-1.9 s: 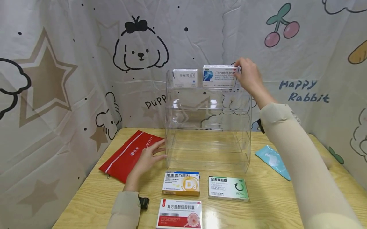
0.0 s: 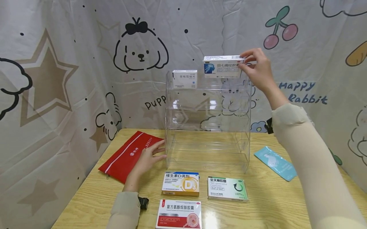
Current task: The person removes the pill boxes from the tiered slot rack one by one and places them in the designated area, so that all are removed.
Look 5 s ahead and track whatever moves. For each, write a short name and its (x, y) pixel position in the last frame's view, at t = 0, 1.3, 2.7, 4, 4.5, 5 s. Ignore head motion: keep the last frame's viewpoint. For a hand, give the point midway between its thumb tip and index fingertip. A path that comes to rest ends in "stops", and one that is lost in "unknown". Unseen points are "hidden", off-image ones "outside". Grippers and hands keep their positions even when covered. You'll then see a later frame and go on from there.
white and blue pill box with head graphic: (222, 67) (224, 112) (232, 192) (235, 219) stops
right hand: (238, 62) (241, 109) (250, 186) (251, 208) (247, 207) (245, 208)

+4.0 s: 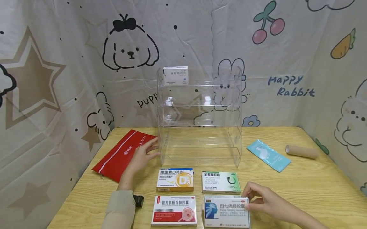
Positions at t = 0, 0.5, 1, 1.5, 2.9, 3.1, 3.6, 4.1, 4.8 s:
right hand: (243, 200) (239, 199) (237, 200) (237, 200) (238, 183) (234, 171) (222, 136) (208, 102) (190, 79)

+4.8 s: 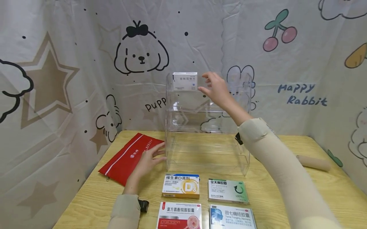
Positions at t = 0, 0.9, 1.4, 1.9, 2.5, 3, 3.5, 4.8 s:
small white pill box: (185, 81) (185, 81) (185, 81) (188, 78) (198, 71) (210, 82) (227, 102) (261, 165)
right hand: (199, 84) (192, 79) (193, 78) (197, 76) (209, 71) (222, 81) (238, 101) (272, 161)

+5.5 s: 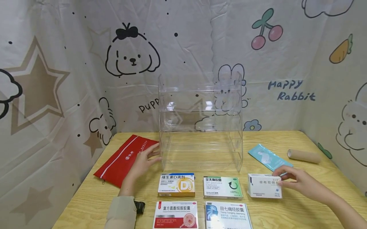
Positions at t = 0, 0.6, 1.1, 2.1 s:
right hand: (272, 177) (269, 177) (265, 177) (265, 166)

